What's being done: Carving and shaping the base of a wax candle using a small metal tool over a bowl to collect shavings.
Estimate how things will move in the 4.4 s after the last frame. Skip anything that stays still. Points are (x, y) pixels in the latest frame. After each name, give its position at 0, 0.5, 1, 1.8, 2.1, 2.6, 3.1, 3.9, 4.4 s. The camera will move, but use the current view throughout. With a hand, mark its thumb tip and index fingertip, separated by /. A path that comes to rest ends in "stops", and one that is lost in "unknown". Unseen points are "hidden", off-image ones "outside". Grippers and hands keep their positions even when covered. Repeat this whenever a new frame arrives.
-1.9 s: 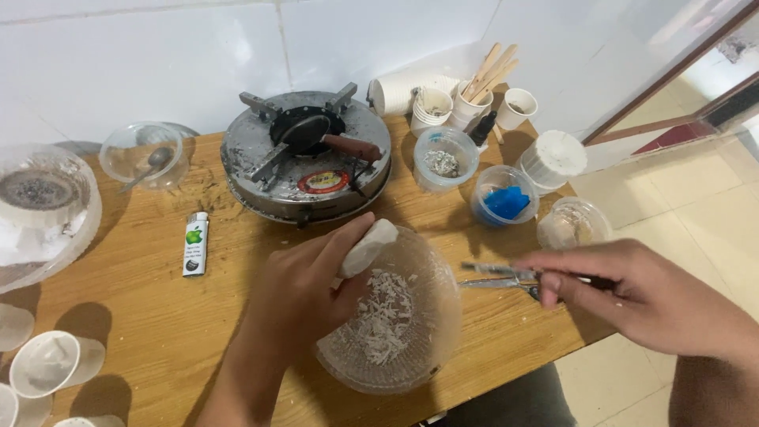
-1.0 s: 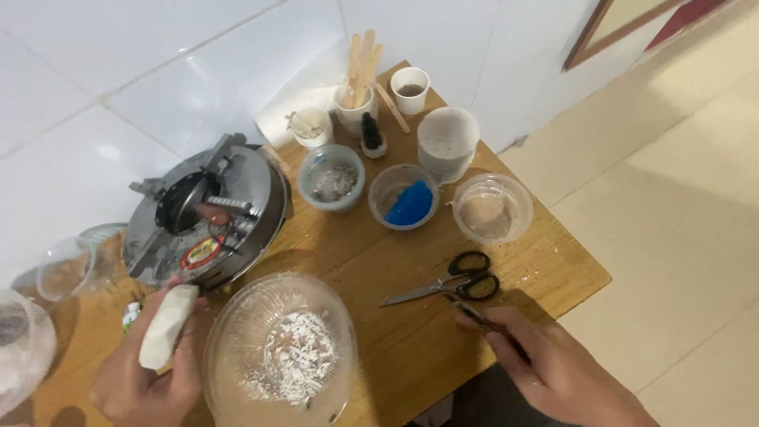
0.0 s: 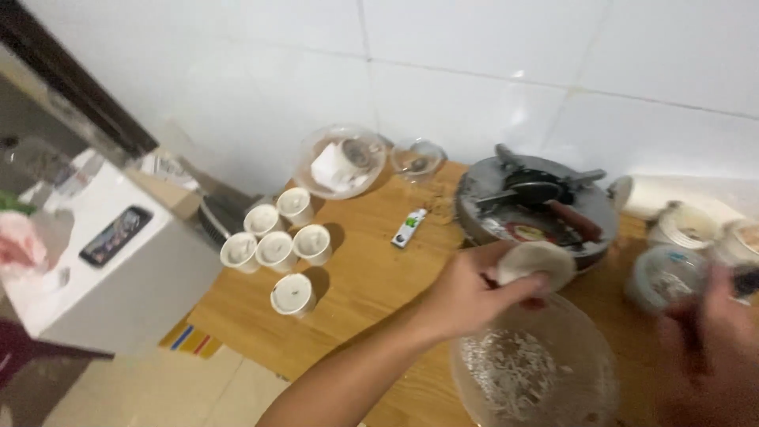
white wax disc: (536, 267) (536, 259) (532, 254) (588, 327) (585, 338) (593, 337) (634, 327) (630, 337) (602, 334)
small metal carving knife: (695, 332) hidden hidden (675, 346) (649, 310) (650, 312) (702, 298) (714, 331) (679, 327)
left hand: (544, 282)/(545, 260) (543, 282)/(556, 246) (537, 269)/(537, 244) (575, 348)/(552, 329) (575, 367)/(595, 337) (574, 359)/(590, 324) (554, 315)/(549, 321) (576, 319)/(595, 310) (619, 364)/(625, 339)
right hand: (677, 306)/(697, 271) (708, 318)/(686, 298) unknown

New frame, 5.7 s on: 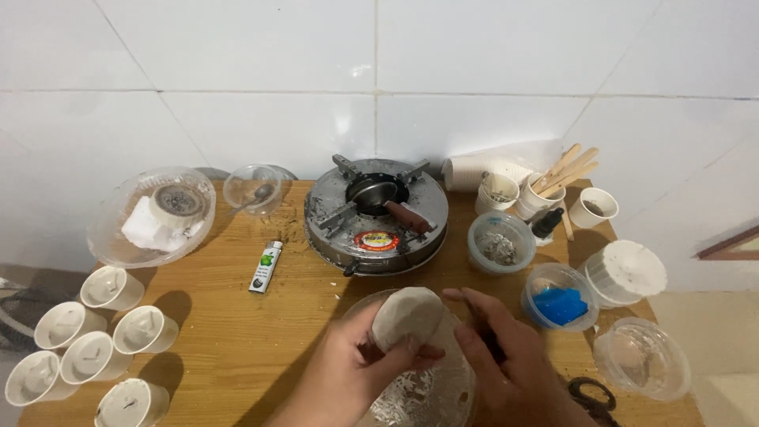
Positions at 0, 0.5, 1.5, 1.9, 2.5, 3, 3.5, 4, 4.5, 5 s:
white wax disc: (409, 320) (413, 328) (424, 327) (426, 329) (412, 326) (413, 325) (416, 330) (416, 329) (405, 324) (403, 332)
small metal carving knife: (484, 326) (475, 317) (480, 306) (485, 305) (468, 322) (456, 335) (463, 347) (465, 352) (462, 351) (460, 356)
left hand: (421, 343)/(428, 310) (422, 340)/(435, 315) (434, 365)/(444, 319) (429, 366)/(445, 337) (431, 377)/(417, 287) (425, 365)/(434, 307) (435, 380)/(424, 296) (443, 377)/(419, 288) (426, 366)/(405, 284) (426, 375)/(407, 286)
right hand: (462, 331)/(446, 293) (446, 331)/(436, 311) (451, 318)/(439, 300) (457, 317)/(437, 297) (481, 321)/(441, 287) (468, 344)/(443, 326) (454, 353)/(447, 299) (448, 363)/(444, 287) (443, 362)/(435, 291) (442, 369)/(427, 298)

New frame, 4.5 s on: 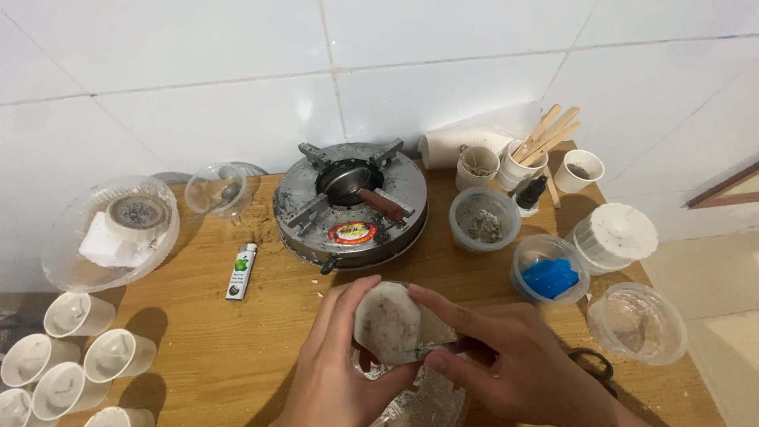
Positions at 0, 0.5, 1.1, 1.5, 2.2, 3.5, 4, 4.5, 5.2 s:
small metal carving knife: (447, 348) (446, 352) (450, 349) (448, 349) (444, 346) (439, 341) (440, 340) (439, 336) (437, 333)
right hand: (429, 360)/(414, 287) (429, 367)/(407, 294) (430, 361)/(406, 300) (430, 360)/(405, 301) (426, 354)/(406, 300) (425, 346)/(409, 299) (429, 350)/(410, 296) (428, 346)/(408, 297) (430, 342)/(410, 298)

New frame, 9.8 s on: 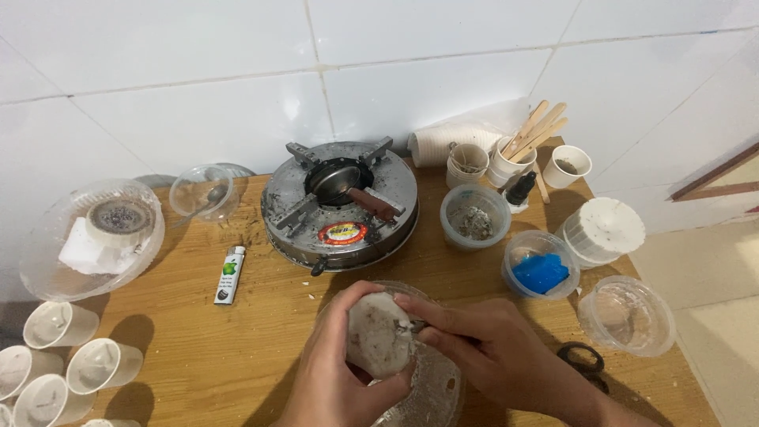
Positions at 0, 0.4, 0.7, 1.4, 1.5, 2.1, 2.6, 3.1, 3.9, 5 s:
small metal carving knife: (435, 330) (436, 337) (438, 338) (440, 332) (446, 340) (449, 345) (449, 344) (447, 358) (445, 354) (444, 353)
left hand: (406, 372)/(381, 287) (408, 369)/(383, 285) (399, 368)/(380, 286) (400, 376)/(385, 292) (401, 378)/(385, 291) (415, 382)/(392, 297) (415, 381)/(391, 295) (415, 380)/(389, 294) stops
right hand: (425, 337)/(399, 301) (423, 346)/(397, 297) (421, 348)/(394, 294) (425, 338)/(396, 301) (423, 348)/(394, 301) (424, 362)/(391, 300) (423, 361)/(391, 299) (424, 371)/(390, 296) stops

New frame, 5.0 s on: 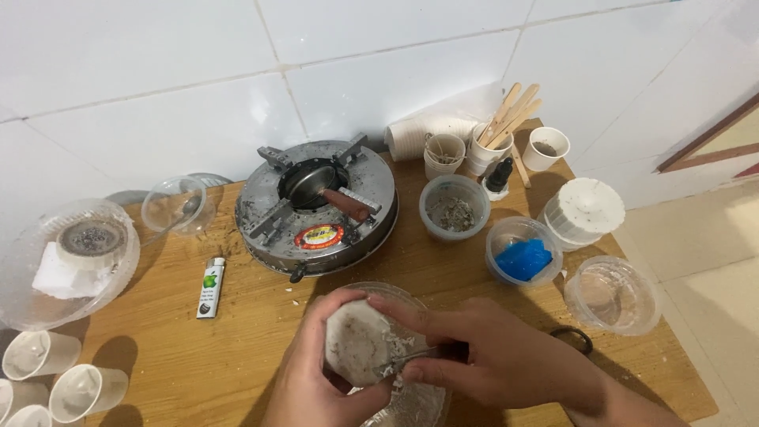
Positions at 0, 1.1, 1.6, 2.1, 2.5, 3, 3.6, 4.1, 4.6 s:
small metal carving knife: (423, 355) (421, 346) (421, 362) (420, 350) (422, 359) (425, 352) (425, 340) (427, 352) (427, 337)
right hand: (406, 373)/(369, 301) (404, 360)/(368, 299) (405, 378)/(369, 295) (404, 364)/(371, 301) (405, 373)/(371, 299) (407, 369)/(371, 300) (409, 356)/(371, 301) (410, 366)/(370, 300) (409, 350)/(377, 305)

